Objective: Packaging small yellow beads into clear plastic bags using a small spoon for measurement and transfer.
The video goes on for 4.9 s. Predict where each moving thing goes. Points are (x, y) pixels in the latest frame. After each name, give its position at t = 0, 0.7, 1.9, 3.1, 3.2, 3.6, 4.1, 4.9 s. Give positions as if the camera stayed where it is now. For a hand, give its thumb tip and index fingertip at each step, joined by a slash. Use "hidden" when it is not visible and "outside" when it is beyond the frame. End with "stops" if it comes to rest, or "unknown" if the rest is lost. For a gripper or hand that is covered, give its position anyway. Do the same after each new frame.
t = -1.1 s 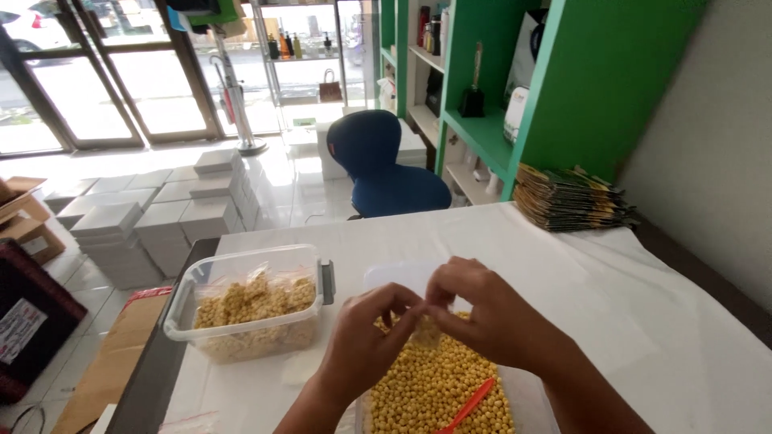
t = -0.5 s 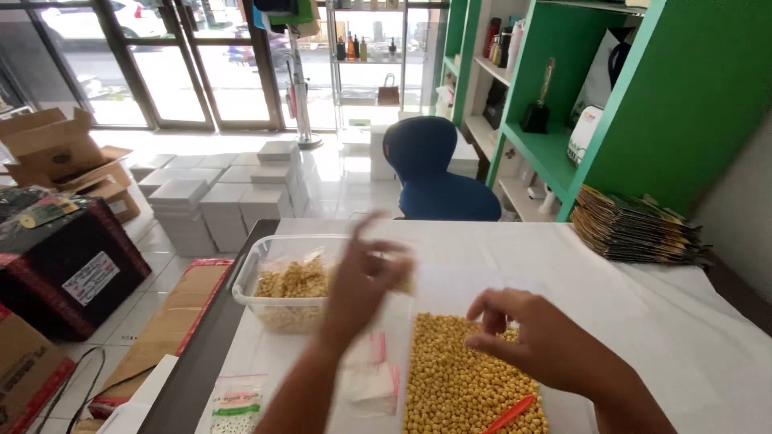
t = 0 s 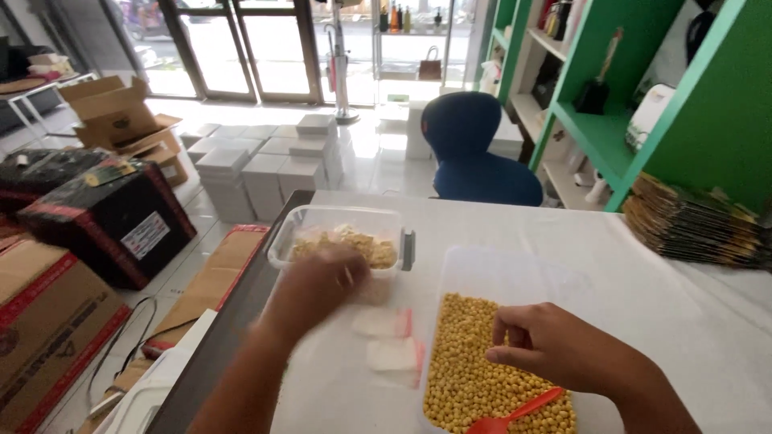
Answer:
small clear plastic zip bag: hidden (342, 313) (528, 277) (525, 285) (526, 283) (518, 282) (519, 281) (525, 291)
left hand: (347, 278)/(358, 284) (355, 309)/(353, 310) (525, 273)/(524, 269) (536, 282)/(523, 276) (535, 277)/(522, 272) (514, 275)/(509, 291) (508, 287)/(497, 295) (536, 301)/(544, 264)
right hand: (486, 355)/(500, 364) (483, 351)/(500, 355) (536, 274)/(564, 286) (522, 268)/(521, 274) (520, 270)/(519, 273) (524, 281)/(534, 260) (529, 283)/(541, 298) (526, 276)/(536, 296)

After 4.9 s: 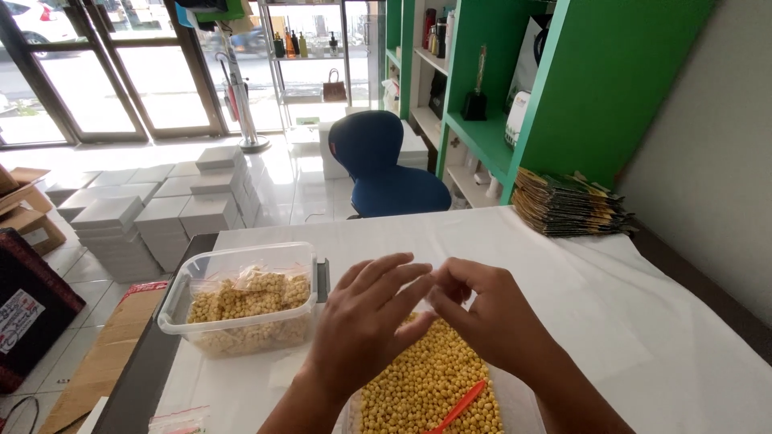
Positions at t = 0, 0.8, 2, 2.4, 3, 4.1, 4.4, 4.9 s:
small clear plastic zip bag: (426, 305) (438, 312) (419, 290) (418, 290) (422, 293) (425, 320) (426, 321) (415, 291)
small red plastic spoon: (457, 409) (457, 409) (407, 339) (407, 416) (421, 431) (475, 310) (473, 312) (451, 369)
left hand: (437, 312)/(435, 277) (447, 322)/(445, 296) (433, 304)/(427, 280) (431, 302)/(425, 277) (436, 307)/(430, 281) (450, 336)/(441, 308) (451, 339)/(442, 313) (424, 286)/(423, 266)
right hand: (425, 290)/(438, 307) (431, 299)/(458, 312) (448, 349)/(436, 342) (437, 403)/(436, 415) (453, 412)/(453, 419) (501, 304)/(504, 311) (500, 304)/(513, 316) (480, 348)/(476, 359)

